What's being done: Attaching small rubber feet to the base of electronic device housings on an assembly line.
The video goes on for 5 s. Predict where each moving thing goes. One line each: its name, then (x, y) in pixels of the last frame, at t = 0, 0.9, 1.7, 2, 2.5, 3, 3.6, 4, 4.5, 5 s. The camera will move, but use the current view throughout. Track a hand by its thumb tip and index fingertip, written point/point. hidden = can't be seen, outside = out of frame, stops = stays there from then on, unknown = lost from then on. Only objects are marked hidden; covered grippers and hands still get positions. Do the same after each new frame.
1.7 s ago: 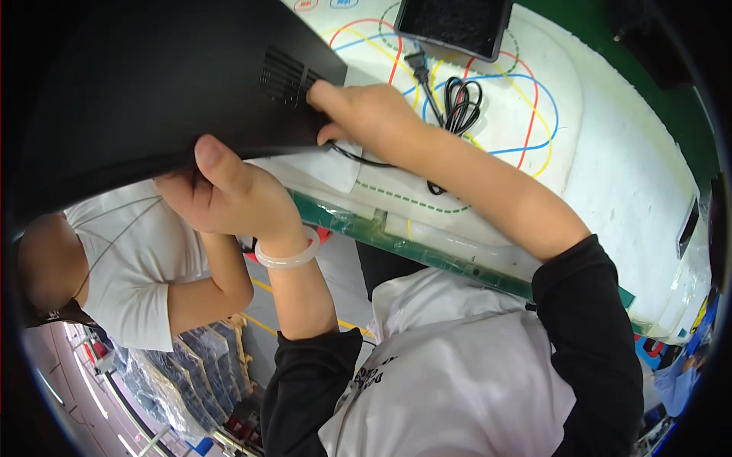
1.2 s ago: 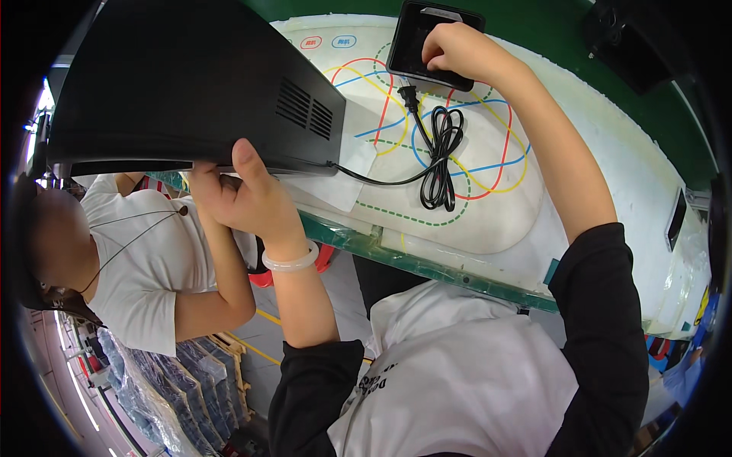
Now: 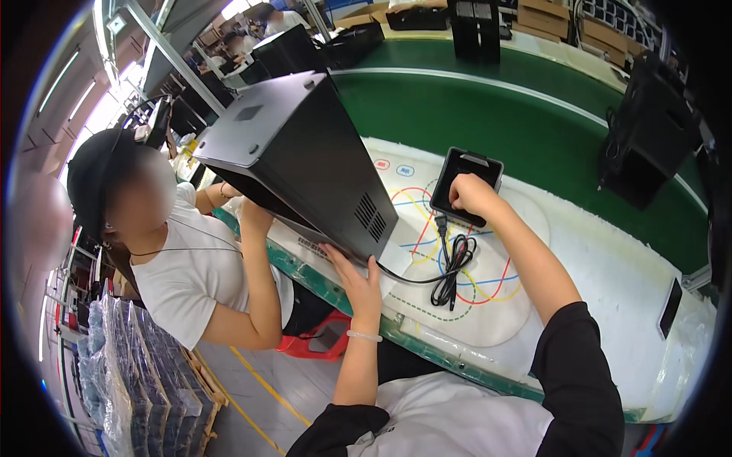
black device housing with power cord: (303, 160) (308, 159) (275, 168) (249, 170) (235, 175) (272, 205) (272, 217) (262, 215) (265, 221) (265, 220)
small black rubber foot: hidden hidden hidden (457, 235) (443, 249) (375, 256) (353, 261) hidden hidden hidden
left hand: (374, 258)/(327, 244) (387, 257)/(330, 240) (350, 273)/(300, 259) (332, 274)/(282, 264) (323, 268)/(275, 258) (344, 264)/(285, 253) (323, 255)/(269, 254) (312, 258)/(258, 254) (314, 270)/(262, 264) (316, 268)/(260, 262)
right hand: (457, 206)/(454, 201) (454, 201)/(450, 195) (439, 196)/(440, 189) (455, 244)/(457, 222) (452, 261)/(440, 238) (387, 258)/(383, 252) (366, 273)/(365, 254) (353, 271)/(362, 261) (358, 277)/(358, 264) (361, 275)/(363, 262)

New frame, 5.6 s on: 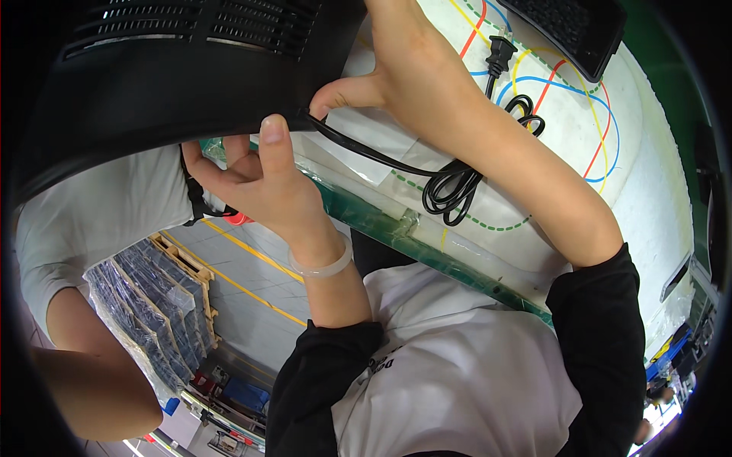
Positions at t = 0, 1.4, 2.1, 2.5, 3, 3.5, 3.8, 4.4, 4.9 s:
black device housing with power cord: (183, 74) outside outside outside outside (317, 23) (403, 71) (533, 126) (533, 126)
small black rubber foot: hidden hidden hidden hidden hidden hidden hidden (683, 226) (655, 286)
left hand: (270, 118)/(197, 129) (362, 65)/(266, 58) (357, 104)/(344, 86) (314, 153)/(327, 157) (252, 141)/(242, 111) (292, 141)/(266, 86) (453, 294)/(417, 193) (496, 360)/(537, 388) (666, 281)/(652, 281)
right hand: (325, 108)/outside outside outside outside (506, 37)/(512, 33) (458, 36)/(462, 29) (608, 122)/(608, 112) (684, 228)/(685, 217) (654, 280)/(673, 301)

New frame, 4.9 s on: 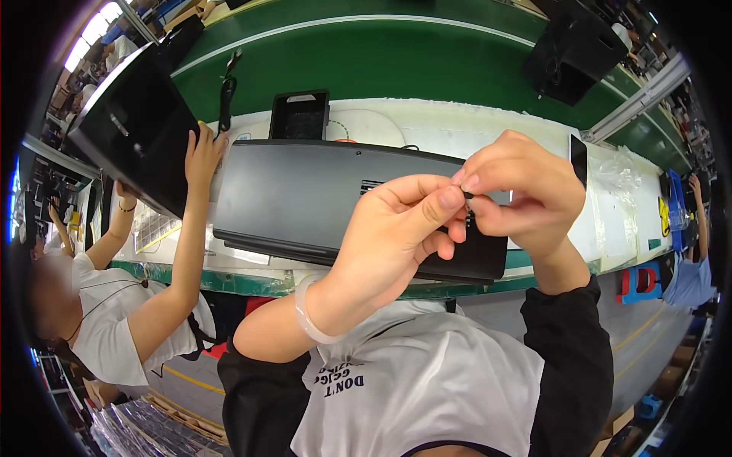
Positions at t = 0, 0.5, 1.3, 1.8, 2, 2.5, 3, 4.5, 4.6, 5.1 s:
black device housing with power cord: (343, 206) (343, 206) (343, 206) (343, 206) (374, 214) (372, 233) (366, 234) (401, 263) (474, 283) outside
small black rubber foot: (468, 195) (493, 193) (524, 191) hidden hidden hidden hidden hidden hidden hidden
small black rubber foot: (468, 214) (384, 204) (234, 193) (208, 179) (276, 173) (339, 169) hidden hidden hidden hidden
left hand: (446, 188)/(465, 196) (334, 166)/(357, 169) (228, 201)/(235, 166) (195, 191)/(204, 165) (258, 176)/(269, 151) (315, 171)/(323, 155) (307, 171)/(312, 158) (456, 211)/(327, 212) (536, 188)/(401, 192) outside
right hand: (478, 193)/(477, 184) (366, 190)/(365, 173) (538, 197)/(534, 186) (547, 219)/(533, 186) (543, 229)/(542, 192) (537, 232)/(531, 204) (533, 230)/(528, 207) (516, 299)/(492, 267) (607, 284)/(595, 237) unknown

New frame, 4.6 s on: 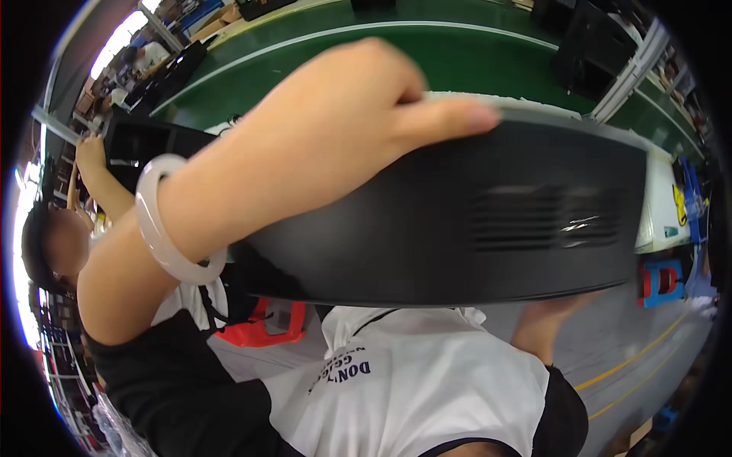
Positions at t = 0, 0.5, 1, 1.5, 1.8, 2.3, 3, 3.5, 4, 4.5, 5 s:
black device housing with power cord: (440, 211) outside (434, 16) outside stops
small black parts tray: hidden hidden hidden (322, 126) (324, 122) (327, 121) (304, 111) stops
left hand: (471, 124)/(377, 139) outside (374, 23)/(366, 18) (322, 151)/(317, 140) (304, 160)/(306, 146) (317, 135)/(318, 132) (319, 144)/(323, 144) (324, 136)/(327, 136) (314, 113)/(313, 112) (343, 181)/(350, 173) (327, 196)/(332, 197)

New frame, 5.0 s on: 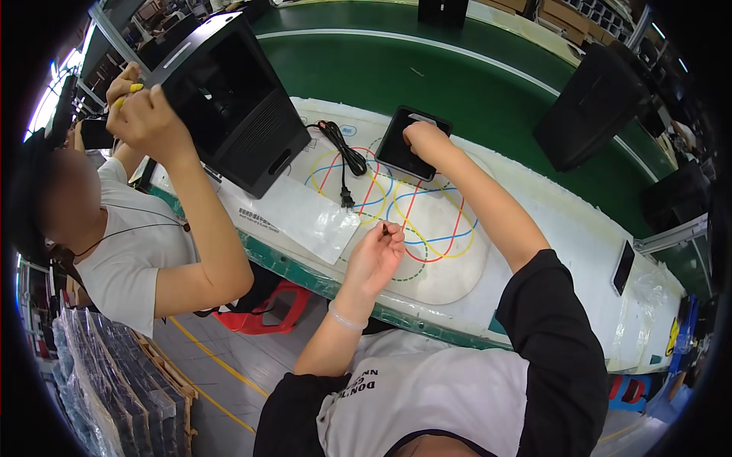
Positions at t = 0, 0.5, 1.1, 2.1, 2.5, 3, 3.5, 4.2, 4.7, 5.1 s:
black device housing with power cord: (229, 105) (229, 105) (229, 105) (229, 105) (229, 105) (229, 105) (500, 149) (486, 214) stops
small black parts tray: (413, 143) (413, 143) (413, 143) (417, 141) (576, 220) (599, 234) (599, 234) hidden hidden hidden
handful of black rubber feet: (387, 232) (378, 225) (386, 236) hidden hidden hidden (377, 286) (420, 303) (435, 305) (426, 314)
small black rubber foot: hidden hidden hidden hidden hidden hidden hidden hidden (447, 292) (492, 279)
left hand: (380, 222)/(385, 225) (367, 222)/(376, 217) (373, 232)/(382, 225) (352, 262)/(363, 258) (370, 261)/(381, 257) (385, 281)/(397, 267) (354, 264)/(389, 252) (408, 274)/(455, 265) (426, 275)/(467, 267) (421, 286)/(462, 280)
right hand: (417, 147)/(411, 143) (423, 139)/(417, 138) (422, 166)/(415, 157) (441, 132)/(447, 132) (595, 221)/(596, 219) (486, 118)/(500, 31) (612, 136)/(629, 99) (573, 324)/(614, 317) (458, 304)/(467, 293) (526, 290)/(539, 279)

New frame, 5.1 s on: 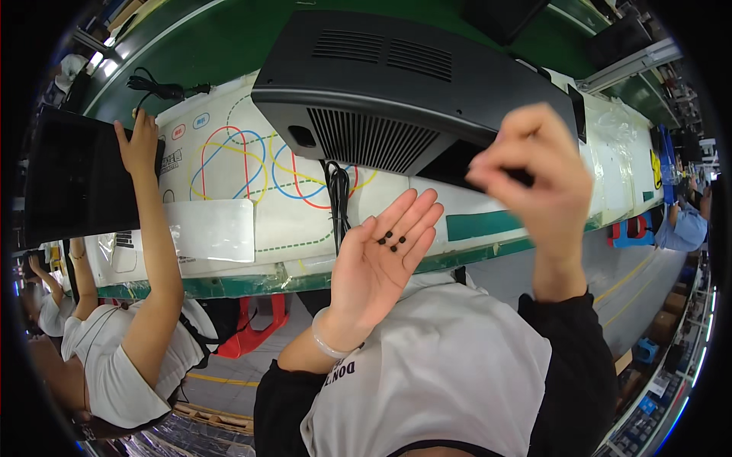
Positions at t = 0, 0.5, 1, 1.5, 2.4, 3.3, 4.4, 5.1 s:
black device housing with power cord: (412, 103) (412, 103) (412, 103) (412, 103) (412, 103) (412, 103) (412, 103) (426, 111)
handful of black rubber feet: (391, 241) hidden hidden hidden (372, 220) (365, 227) (351, 234) hidden
small black rubber foot: (438, 179) (490, 136) (489, 130) hidden hidden hidden hidden hidden
right hand: (481, 177)/(490, 161) (508, 144)/(509, 130) (516, 144)/(511, 135) (502, 166)/(496, 146) (494, 164)/(489, 139) (428, 56)/(418, 43) (428, 98)/(404, 70) (426, 106)/(402, 68)

